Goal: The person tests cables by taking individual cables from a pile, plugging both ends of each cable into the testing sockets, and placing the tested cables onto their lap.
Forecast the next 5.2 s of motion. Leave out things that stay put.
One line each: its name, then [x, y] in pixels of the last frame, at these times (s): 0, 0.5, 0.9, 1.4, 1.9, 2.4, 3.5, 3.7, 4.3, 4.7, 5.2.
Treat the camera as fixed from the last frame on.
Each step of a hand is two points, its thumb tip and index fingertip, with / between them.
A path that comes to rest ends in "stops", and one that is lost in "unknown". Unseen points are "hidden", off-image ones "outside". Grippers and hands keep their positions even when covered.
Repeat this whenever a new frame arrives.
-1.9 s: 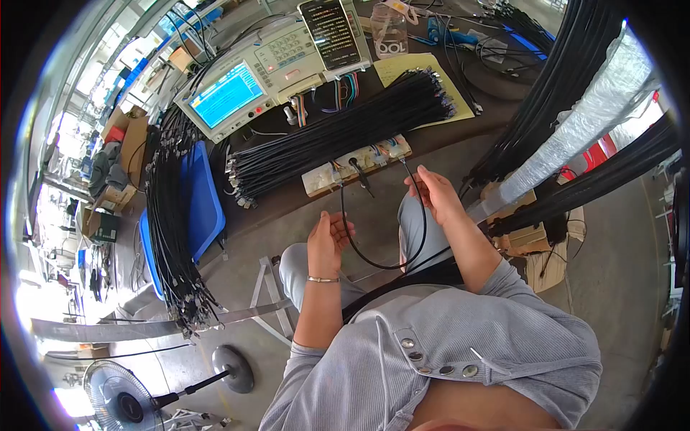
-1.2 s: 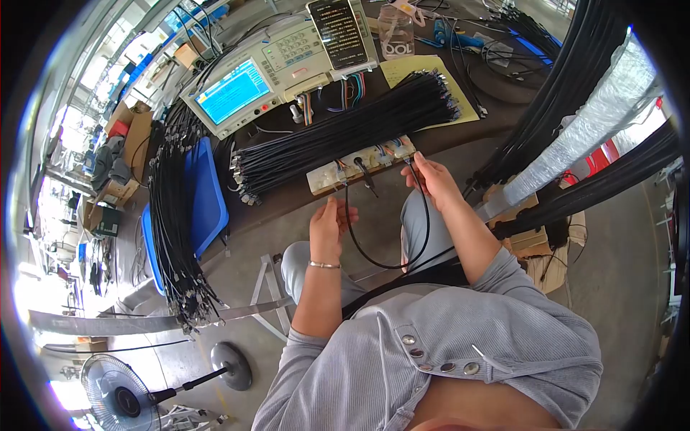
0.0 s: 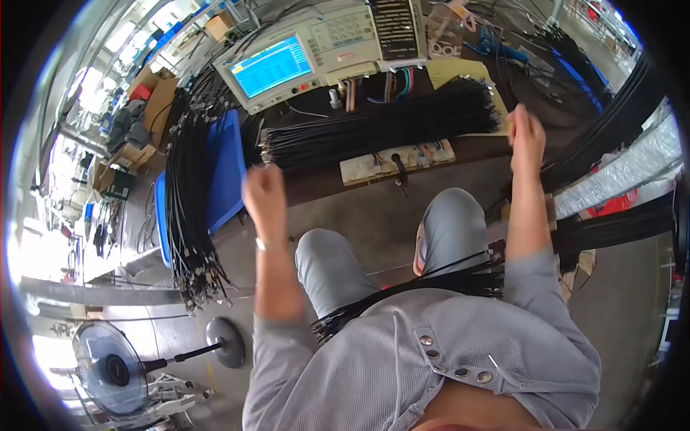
black cable with connectors: hidden [392, 279] [368, 270] [410, 286] [419, 279] [412, 278] [410, 273] [409, 272] [381, 139] hidden hidden
left hand: [278, 170]/[279, 173] [383, 282]/[381, 279] [227, 311]/[230, 296] [384, 191]/[391, 202] [378, 174]/[385, 178] [372, 182]/[388, 193] [366, 182]/[382, 191] [370, 174]/[384, 184] [247, 161]/[257, 160] [261, 160]/[251, 161] [373, 284]/[373, 276]
right hand: [518, 107]/[509, 122] [404, 286]/[402, 278] [468, 264]/[460, 261] [444, 188]/[440, 188] [448, 170]/[443, 176] [450, 162]/[441, 174] [453, 161]/[442, 175] [449, 159]/[439, 172] [514, 111]/[502, 119] [521, 103]/[509, 112] [409, 282]/[410, 275]

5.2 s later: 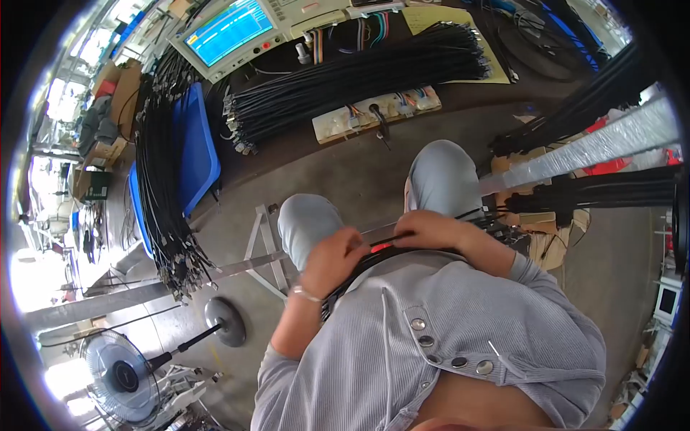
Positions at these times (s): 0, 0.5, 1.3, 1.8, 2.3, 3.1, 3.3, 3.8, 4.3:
black cable with connectors: [379, 242] [349, 201] [405, 229] [399, 242] [389, 238] [398, 234] [398, 233] [392, 221] hidden
left hand: [360, 249]/[359, 240] [189, 258]/[198, 253] [356, 130]/[366, 134] [348, 149]/[369, 158] [332, 154]/[353, 164] [341, 135]/[359, 146] [344, 131]/[360, 141] [253, 152]/[274, 159] [265, 153]/[261, 156]
right hand: [399, 244]/[399, 236] [460, 192]/[457, 191] [427, 130]/[427, 135] [433, 116]/[424, 126] [439, 122]/[424, 140] [439, 110]/[427, 125] [435, 110]/[425, 125] [490, 93]/[480, 110] [502, 67]/[490, 83]

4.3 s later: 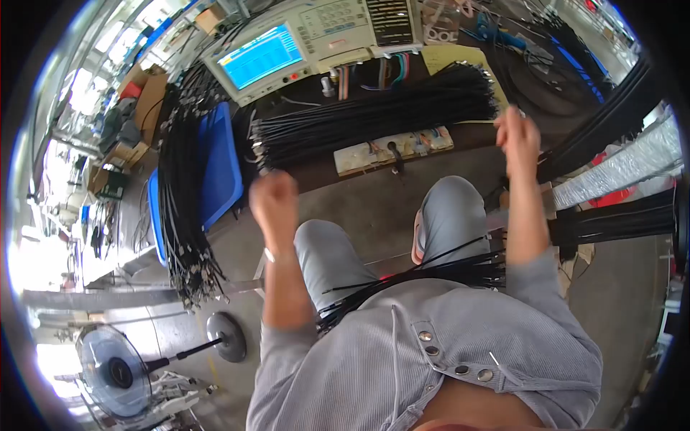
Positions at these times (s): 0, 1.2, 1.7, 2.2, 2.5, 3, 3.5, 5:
black cable with connectors: hidden [385, 282] [386, 193] [407, 259] [413, 260] [411, 267] [402, 269] [383, 128]
left hand: [290, 180]/[285, 182] [286, 290]/[291, 284] [254, 226]/[255, 213] [376, 167]/[385, 179] [375, 160]/[386, 168] [364, 183]/[387, 194] [354, 185]/[374, 196] [245, 159]/[258, 164]
right hand: [509, 110]/[498, 125] [477, 269]/[468, 264] [490, 201]/[485, 196] [432, 173]/[436, 178] [441, 160]/[432, 166] [443, 151]/[434, 157] [453, 167]/[436, 183] [508, 100]/[500, 114]

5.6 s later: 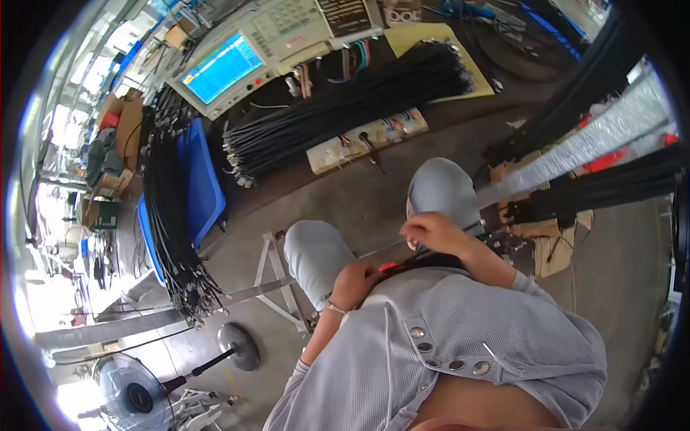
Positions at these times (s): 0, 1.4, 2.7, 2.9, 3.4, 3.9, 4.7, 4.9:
black cable with connectors: hidden [396, 262] [397, 262] [397, 258] [396, 256] [399, 252] [349, 114] hidden
left hand: [378, 277]/[376, 276] [354, 161]/[364, 171] [337, 184]/[357, 190] [339, 182]/[358, 189] [336, 183]/[355, 189] [336, 180]/[353, 184] [214, 161]/[225, 165] [228, 151]/[216, 154]
right hand: [408, 232]/[407, 228] [415, 151]/[412, 155] [417, 134]/[415, 141] [422, 132]/[417, 144] [432, 138]/[417, 154] [425, 133]/[415, 147] [481, 58]/[477, 72] [461, 44]/[473, 65]

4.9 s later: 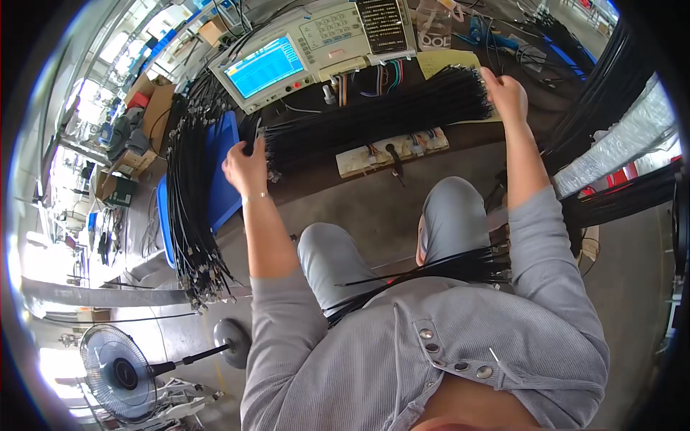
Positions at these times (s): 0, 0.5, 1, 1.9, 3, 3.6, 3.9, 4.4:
black cable with connectors: hidden [396, 266] [375, 246] [409, 254] [401, 268] [414, 267] [415, 268] [416, 286]
left hand: [262, 144]/[249, 146] [385, 273]/[382, 271] [248, 254]/[254, 245] [375, 166]/[386, 175] [355, 183]/[374, 194] [362, 182]/[377, 189] [365, 174]/[379, 182] [356, 190]/[366, 202]
right hand: [485, 72]/[494, 92] [410, 266]/[409, 260] [486, 253]/[478, 247] [434, 167]/[428, 173] [449, 159]/[436, 172] [448, 156]/[435, 172] [445, 152]/[434, 168] [456, 161]/[451, 177]

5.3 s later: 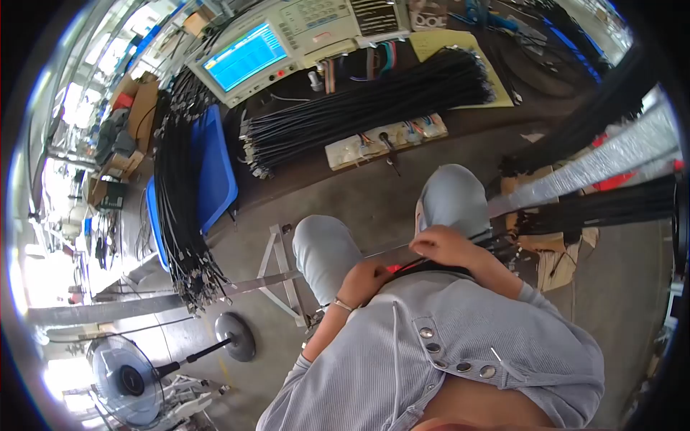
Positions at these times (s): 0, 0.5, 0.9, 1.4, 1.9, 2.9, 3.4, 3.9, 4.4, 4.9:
black cable with connectors: hidden hidden [396, 275] [384, 262] [379, 186] [415, 255] [409, 255] [397, 253] [405, 249] [407, 251]
left hand: [385, 275]/[383, 273] [391, 282]/[391, 274] [387, 282]/[382, 280] [291, 300]/[299, 290] [279, 204]/[285, 200] [364, 153]/[372, 160] [355, 183]/[374, 191] [344, 182]/[362, 188] [354, 168]/[368, 174] [358, 155]/[373, 164]
right hand: [417, 249]/[417, 245] [416, 269]/[415, 264] [411, 286]/[406, 274] [467, 244]/[462, 240] [481, 171]/[477, 168] [436, 147]/[431, 151] [437, 139]/[432, 143] [451, 145]/[433, 162] [449, 139]/[434, 155] [441, 133]/[431, 149]

